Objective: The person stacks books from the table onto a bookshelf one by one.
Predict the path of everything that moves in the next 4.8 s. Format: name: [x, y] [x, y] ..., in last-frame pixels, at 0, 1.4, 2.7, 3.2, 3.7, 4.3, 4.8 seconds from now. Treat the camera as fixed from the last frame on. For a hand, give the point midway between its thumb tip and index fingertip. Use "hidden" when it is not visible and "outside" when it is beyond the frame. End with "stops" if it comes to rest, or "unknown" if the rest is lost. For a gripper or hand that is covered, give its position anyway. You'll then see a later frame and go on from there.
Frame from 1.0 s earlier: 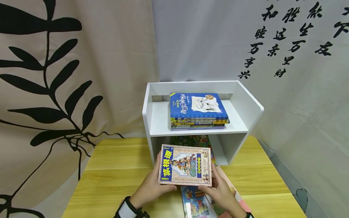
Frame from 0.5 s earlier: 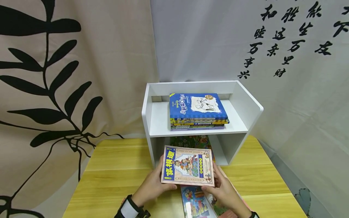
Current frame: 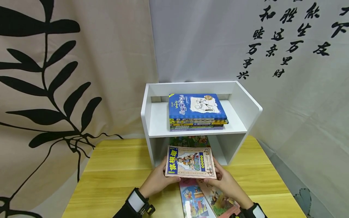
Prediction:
beige book with blue and yellow title: [190, 162] [191, 159] [190, 151] [190, 149] stops
left hand: [177, 166] [179, 167] [179, 158] [179, 156] [180, 157] [176, 159] [173, 168]
right hand: [210, 168] [209, 166] [208, 158] [208, 156] [208, 156] [215, 159] [224, 166]

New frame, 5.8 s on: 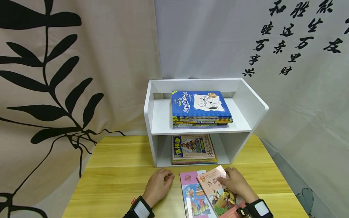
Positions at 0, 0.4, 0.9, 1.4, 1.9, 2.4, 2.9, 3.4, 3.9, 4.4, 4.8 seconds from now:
peach Journey to the West book: [221, 193] [221, 192] [220, 192] [207, 193] [199, 171] [195, 153] [194, 149] [201, 140] [201, 127] [201, 120] [202, 117]
left hand: [175, 177] [177, 179] [192, 175] [198, 170] [185, 156] [163, 142] [169, 145] [177, 145] [178, 131] [183, 122] [183, 121]
right hand: [222, 175] [225, 172] [221, 170] [214, 168] [224, 160] [218, 163] [218, 161] [227, 152] [228, 138] [226, 127] [226, 126]

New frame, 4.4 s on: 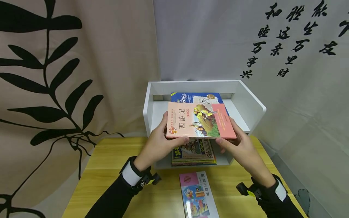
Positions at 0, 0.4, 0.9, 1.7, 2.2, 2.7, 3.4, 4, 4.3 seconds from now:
peach Journey to the West book: [200, 121] [201, 118] [201, 111] [200, 105] stops
left hand: [182, 123] [182, 122] [185, 118] [182, 111] [182, 109] [182, 109] [177, 116] [177, 149] [173, 157]
right hand: [225, 127] [225, 127] [224, 121] [221, 113] [221, 111] [220, 111] [229, 117] [224, 147] [216, 160]

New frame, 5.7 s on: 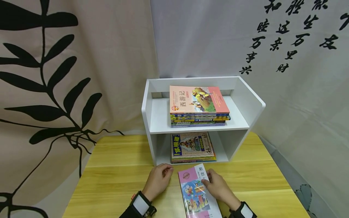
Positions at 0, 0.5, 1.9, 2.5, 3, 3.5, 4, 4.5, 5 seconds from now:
pink and white book with blue picture: [198, 193] [197, 186] [184, 155] [192, 158] [188, 159] [192, 160] [194, 159] stops
left hand: [175, 169] [186, 162] [165, 141] [173, 156] [172, 162] [175, 162] [178, 161] [181, 160] [182, 161]
right hand: [205, 179] [202, 169] [205, 165] [214, 162] [214, 159] [212, 164] stops

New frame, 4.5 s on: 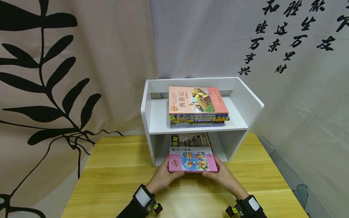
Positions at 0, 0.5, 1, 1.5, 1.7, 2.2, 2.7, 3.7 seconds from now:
pink and white book with blue picture: [193, 159] [193, 158] [193, 155] [192, 151] [192, 150] [191, 148] [191, 146] hidden
right hand: [209, 162] [209, 162] [209, 161] [208, 156] [208, 155] unknown

